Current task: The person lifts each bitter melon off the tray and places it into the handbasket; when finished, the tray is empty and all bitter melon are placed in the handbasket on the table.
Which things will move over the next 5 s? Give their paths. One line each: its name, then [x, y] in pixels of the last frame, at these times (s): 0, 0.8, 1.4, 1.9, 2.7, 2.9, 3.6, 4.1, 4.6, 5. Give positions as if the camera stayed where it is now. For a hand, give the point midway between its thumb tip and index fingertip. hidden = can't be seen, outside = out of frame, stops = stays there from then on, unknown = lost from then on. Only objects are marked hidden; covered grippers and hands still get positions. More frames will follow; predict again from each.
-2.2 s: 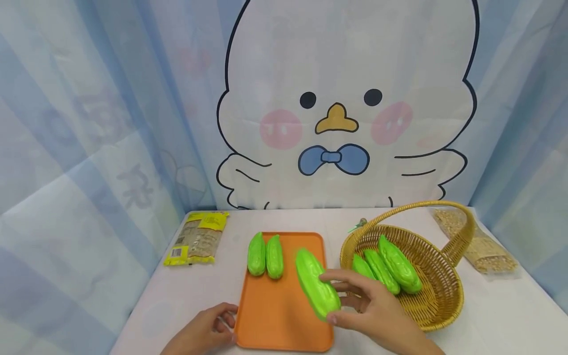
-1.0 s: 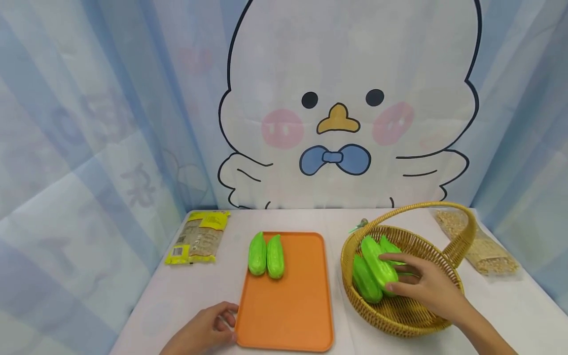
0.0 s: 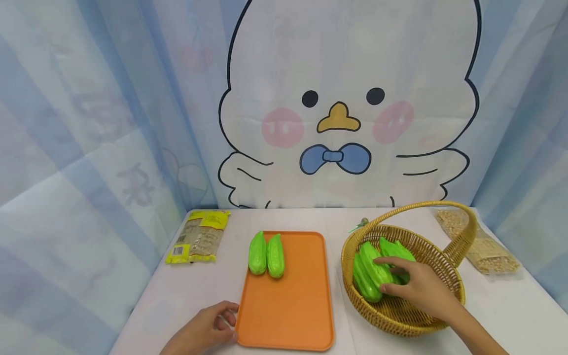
green bitter melon: [276, 256] [276, 256] [276, 256] [276, 256] [276, 256] [276, 256] [276, 256] [277, 256] [288, 256] [343, 275]
right hand: [375, 271] [377, 270] [384, 265] [340, 275] [278, 253] [276, 256] [273, 260] [275, 259] [292, 262] [351, 284]

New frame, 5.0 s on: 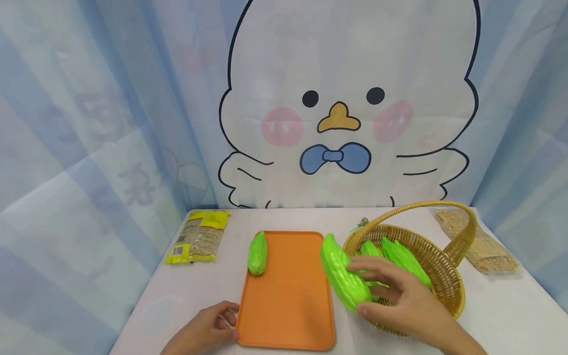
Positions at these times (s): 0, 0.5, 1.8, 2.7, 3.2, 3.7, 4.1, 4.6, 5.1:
green bitter melon: [344, 274] [416, 280] [401, 259] stops
right hand: [352, 283] [423, 283] [400, 258] [405, 256] [357, 269] [273, 245] [260, 250] [255, 254] [256, 255]

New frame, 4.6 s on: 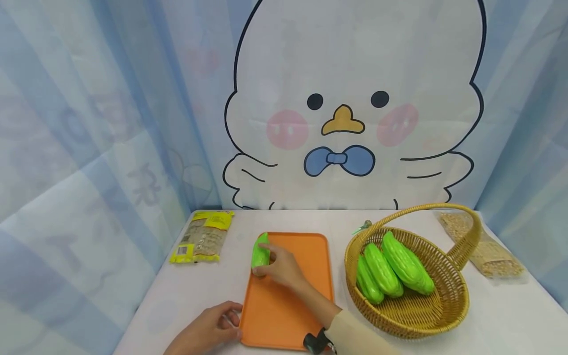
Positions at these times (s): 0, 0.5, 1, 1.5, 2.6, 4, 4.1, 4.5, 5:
green bitter melon: [261, 254] [261, 255] [261, 254] [262, 254] [297, 266] [396, 255] [393, 255] [396, 258] [398, 259]
right hand: [259, 255] [260, 256] [261, 256] [261, 255] [304, 273] [402, 257] stops

